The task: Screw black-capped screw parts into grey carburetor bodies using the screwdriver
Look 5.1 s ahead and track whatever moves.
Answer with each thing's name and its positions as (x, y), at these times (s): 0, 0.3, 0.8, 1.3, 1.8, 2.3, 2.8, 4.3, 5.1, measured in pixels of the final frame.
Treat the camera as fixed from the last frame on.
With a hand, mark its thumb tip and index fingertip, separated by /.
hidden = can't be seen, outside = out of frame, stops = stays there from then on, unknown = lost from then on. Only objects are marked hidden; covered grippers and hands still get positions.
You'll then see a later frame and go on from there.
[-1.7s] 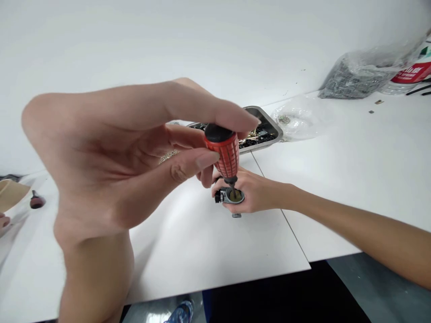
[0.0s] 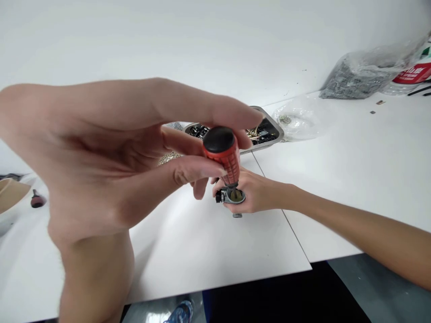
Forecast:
right hand: (227, 202)/(216, 198) (226, 203)/(216, 197) (226, 202)/(215, 198) (226, 205)/(214, 199) (236, 189)/(211, 177) (233, 193)/(214, 183) (234, 192)/(217, 180) (229, 193)/(217, 182) (230, 192)/(219, 182)

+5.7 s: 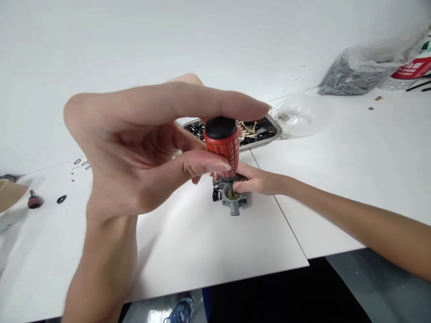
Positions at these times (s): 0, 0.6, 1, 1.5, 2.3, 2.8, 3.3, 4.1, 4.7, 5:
red-handled screwdriver: hidden hidden (219, 156) (221, 156) (217, 151) (222, 146) (224, 159) hidden (175, 185) (183, 194)
grey carburetor body: (232, 196) (232, 196) (232, 196) (232, 196) (232, 196) (232, 196) (233, 200) (231, 198) (226, 202) (237, 207)
right hand: (229, 190)/(217, 180) (229, 190)/(218, 181) (229, 190)/(217, 181) (230, 189)/(217, 181) (229, 189)/(218, 181) (230, 189)/(218, 181) (228, 191)/(217, 181) (229, 192)/(217, 182) (227, 217)/(220, 201) (242, 214)/(235, 206)

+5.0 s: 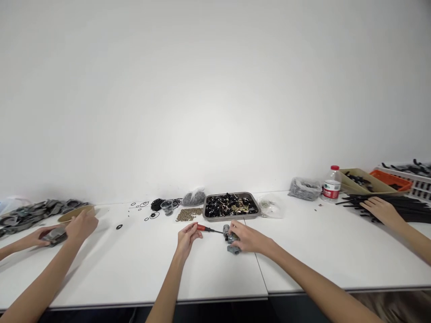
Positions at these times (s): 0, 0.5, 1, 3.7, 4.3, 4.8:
red-handled screwdriver: (208, 230) (211, 232) (212, 235) (220, 275) (218, 227) (218, 229)
grey carburetor body: (232, 240) (314, 231) (342, 232) hidden (343, 236) (343, 236)
left hand: (199, 224)/(198, 224) (203, 228)/(201, 227) (206, 230)/(203, 229) (182, 257)/(188, 258) (214, 226)/(210, 227) (214, 227)/(210, 225)
right hand: (234, 244)/(231, 239) (313, 231)/(307, 225) (345, 227)/(340, 225) (319, 253)/(308, 257) (257, 226)/(256, 232) (257, 226)/(254, 228)

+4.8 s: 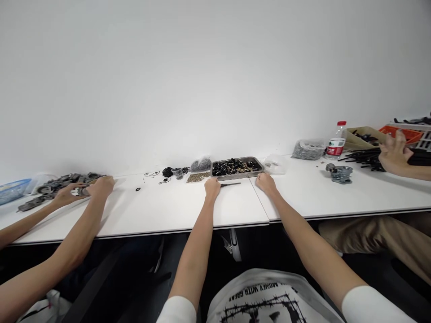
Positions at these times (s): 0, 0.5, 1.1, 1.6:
red-handled screwdriver: (224, 185) (221, 189) (217, 195) (218, 194)

